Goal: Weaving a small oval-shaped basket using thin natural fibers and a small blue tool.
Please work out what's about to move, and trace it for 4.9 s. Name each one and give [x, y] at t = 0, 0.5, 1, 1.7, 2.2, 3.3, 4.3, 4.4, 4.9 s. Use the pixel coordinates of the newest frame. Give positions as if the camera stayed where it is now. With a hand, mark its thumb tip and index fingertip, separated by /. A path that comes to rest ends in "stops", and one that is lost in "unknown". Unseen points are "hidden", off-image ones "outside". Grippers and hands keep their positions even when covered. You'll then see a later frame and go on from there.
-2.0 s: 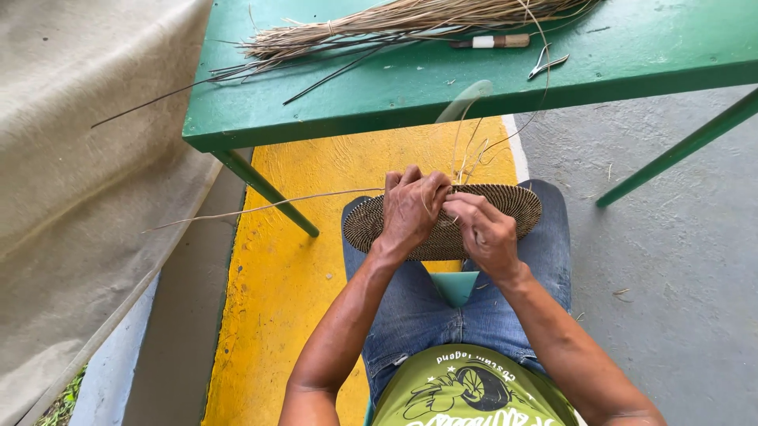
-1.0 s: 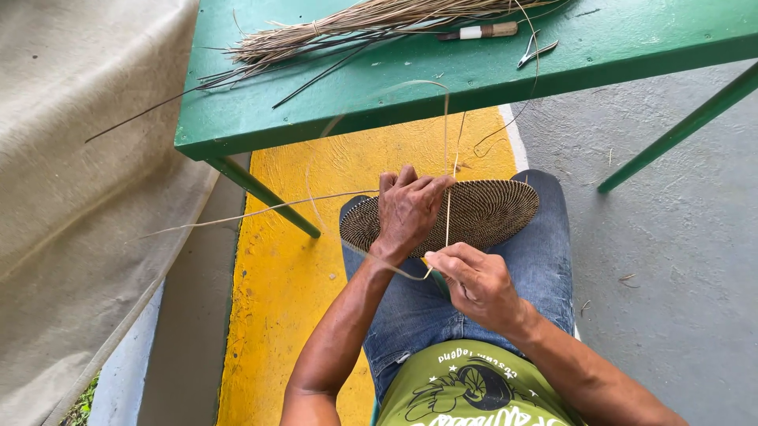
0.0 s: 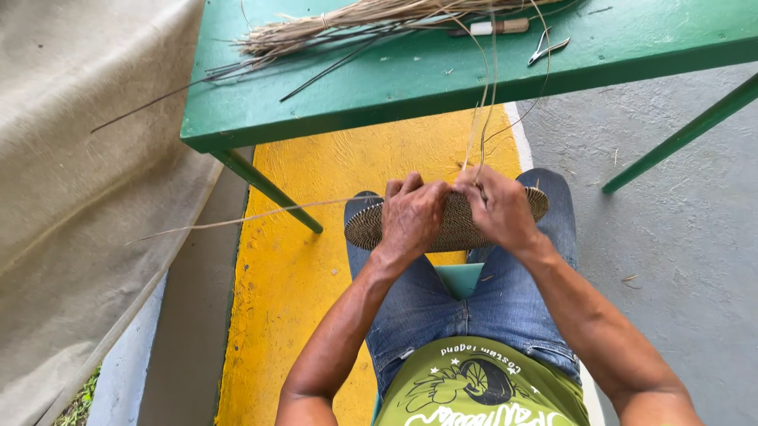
pale weaving fiber strand: [474, 136] [455, 129] [453, 112] [432, 244] [466, 210] [484, 204] [477, 211] stops
left hand: [449, 197]/[448, 191] [440, 193]/[459, 179] [445, 186]/[459, 171] [447, 211]/[459, 195] [447, 211]/[465, 189] [443, 213]/[442, 204] stops
right hand: [462, 184]/[462, 177] [459, 167]/[463, 157] [455, 216]/[446, 216] [454, 171]/[453, 160] [459, 176]/[458, 170] [460, 194]/[459, 192] [460, 200]/[461, 198] stops

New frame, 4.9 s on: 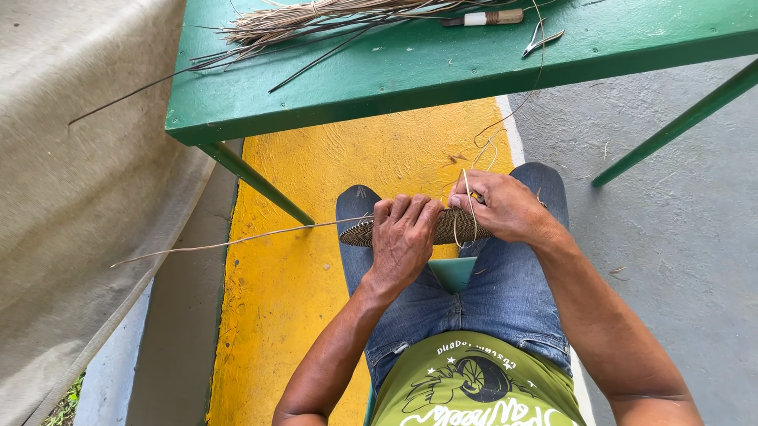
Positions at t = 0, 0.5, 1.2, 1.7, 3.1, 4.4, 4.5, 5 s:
oval woven basket base: [439, 226] [440, 227] [462, 212] [463, 209] [468, 215] stops
small blue-handled awl: hidden hidden [482, 290] [472, 242] [483, 260] [478, 264] stops
pale weaving fiber strand: [473, 213] [473, 213] [468, 244] [498, 275] [537, 285] [543, 279] stops
left hand: [439, 216]/[439, 205] [441, 217]/[439, 206] [446, 200]/[436, 194] [452, 214]/[440, 208] [466, 228]/[457, 215] [462, 230]/[451, 219] [461, 230]/[451, 220] [458, 228]/[456, 214]
right hand: [452, 202]/[457, 202] [457, 202]/[457, 201] [478, 301]/[475, 275] [471, 246]/[466, 220] [488, 248]/[473, 224] [479, 254]/[466, 230] stops

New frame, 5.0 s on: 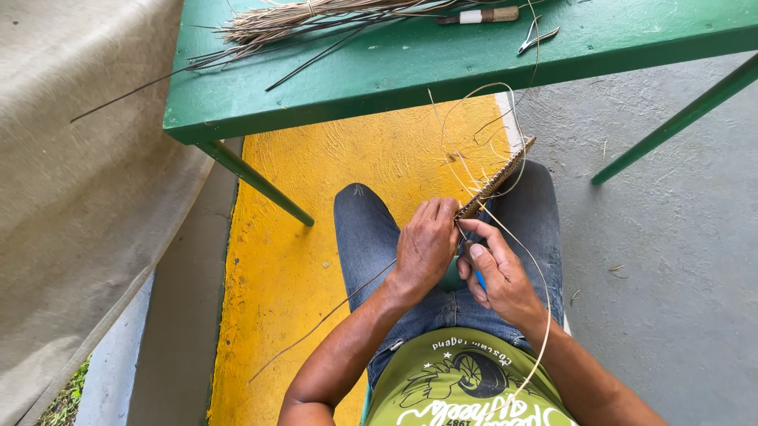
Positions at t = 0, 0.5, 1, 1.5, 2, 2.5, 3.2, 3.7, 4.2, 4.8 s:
oval woven basket base: [463, 209] [458, 209] [440, 234] [438, 222] [438, 218] [434, 208] [433, 212] stops
small blue-handled awl: [475, 260] [504, 252] [498, 228] [492, 201] [485, 173] [552, 193] outside [465, 156] [484, 161] [481, 178]
pale weaving fiber strand: [538, 272] [490, 248] [553, 216] [457, 263] [458, 249] [445, 245] [601, 222] [462, 239] [510, 215] [471, 224]
left hand: [456, 223]/[453, 209] [442, 215]/[435, 199] [432, 251]/[436, 234] [437, 214]/[440, 202] [438, 201]/[444, 193] [433, 179]/[449, 165] [435, 180]/[450, 167] [438, 202]/[454, 186] [438, 199]/[444, 177] [434, 192]/[443, 176]
right hand: [474, 249]/[461, 226] [491, 254]/[487, 242] [483, 237]/[477, 220] [462, 217]/[467, 200] [461, 175]/[465, 174] [447, 189]/[448, 176] [694, 227]/[681, 233] [435, 155]/[430, 144] [455, 157]/[457, 154] [453, 177]/[455, 162]

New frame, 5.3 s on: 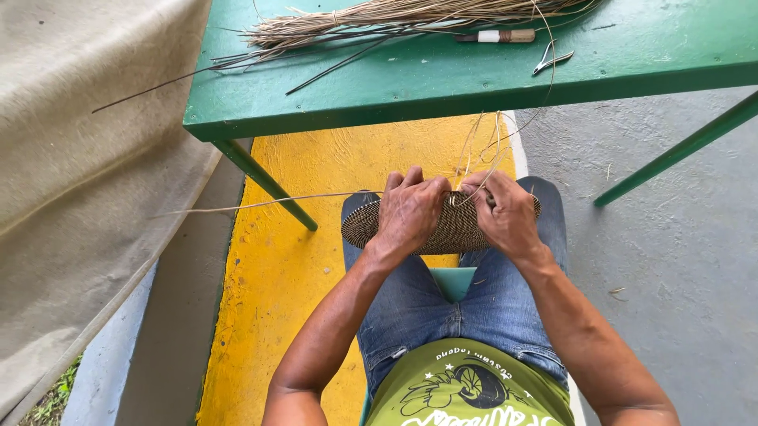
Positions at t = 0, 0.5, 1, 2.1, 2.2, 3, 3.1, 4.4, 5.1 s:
small blue-handled awl: [489, 201] hidden hidden hidden hidden hidden hidden [460, 186] [485, 187]
pale weaving fiber strand: [468, 196] [467, 140] [447, 153] [451, 207] [424, 269] [475, 108] [459, 115] [452, 223] [482, 205]
left hand: [447, 196]/[445, 195] [442, 192]/[456, 183] [443, 182]/[453, 172] [446, 189]/[457, 173] [444, 185]/[457, 174] [448, 191]/[444, 188] [448, 191]/[448, 183] [428, 206]/[442, 206] [436, 212]/[442, 199]
right hand: [465, 191]/[468, 184] [452, 173]/[453, 170] [450, 208]/[447, 204] [437, 228]/[429, 221] [435, 245]/[425, 239] [457, 175]/[456, 169] [456, 168]/[455, 165] [436, 176]/[429, 162] [457, 181]/[458, 179]

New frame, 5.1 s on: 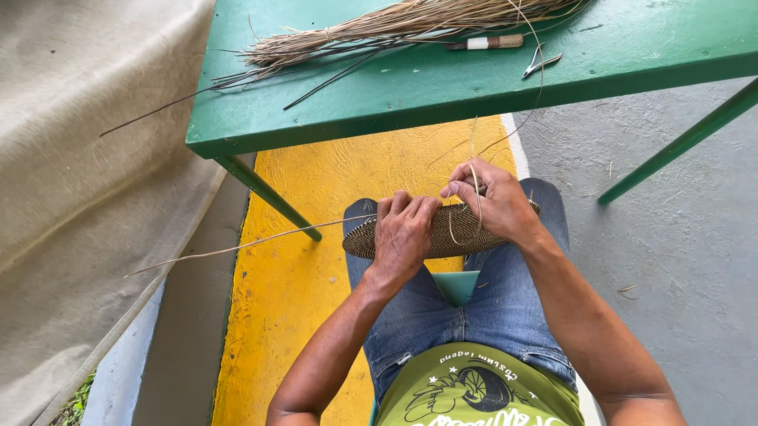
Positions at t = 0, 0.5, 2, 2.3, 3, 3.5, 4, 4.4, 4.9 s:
pale weaving fiber strand: [478, 207] [479, 212] [447, 161] [443, 155] [449, 169] [432, 245] [407, 340] [443, 234] [461, 114]
left hand: [434, 215]/[439, 202] [435, 215]/[436, 204] [445, 203]/[452, 192] [444, 193]/[451, 184] [449, 205]/[453, 181] [446, 193]/[454, 182] [444, 190]/[449, 182] [437, 194]/[435, 190] [434, 197]/[450, 182]
right hand: [452, 184]/[454, 182] [450, 193]/[452, 191] [449, 179]/[452, 179] [456, 200]/[459, 186] [436, 234]/[430, 222] [436, 256]/[430, 242] [422, 322]/[414, 315] [464, 218]/[463, 201] [442, 171]/[443, 161]

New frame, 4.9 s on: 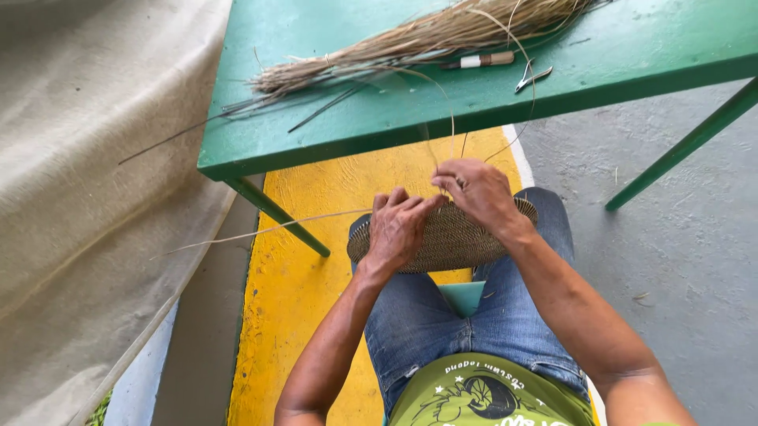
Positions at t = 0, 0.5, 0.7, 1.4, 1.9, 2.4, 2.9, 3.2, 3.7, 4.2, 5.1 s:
small blue-handled awl: hidden hidden [447, 347] [463, 196] [465, 203] hidden hidden hidden hidden hidden hidden
pale weaving fiber strand: [451, 130] [416, 149] [414, 285] [449, 236] [457, 230] [440, 196] [416, 300] [452, 231] [425, 284] [408, 348] [405, 144]
left hand: [429, 210]/[444, 195] [429, 207]/[439, 192] [426, 200]/[437, 188] [434, 224]/[439, 205] [433, 224]/[428, 218] [435, 212]/[430, 208] [435, 204]/[431, 202] [436, 207]/[432, 206] [439, 207]/[434, 206] [437, 205]/[430, 206] [435, 214]/[438, 204]
right hand: [436, 185]/[437, 175] [437, 218]/[434, 220] [397, 380]/[385, 381] [437, 195]/[437, 188] [439, 208]/[440, 206] [453, 202]/[447, 190] [418, 310]/[416, 301] [430, 255]/[425, 243] [424, 294]/[422, 270] [427, 340]/[416, 332] [444, 193]/[443, 191]

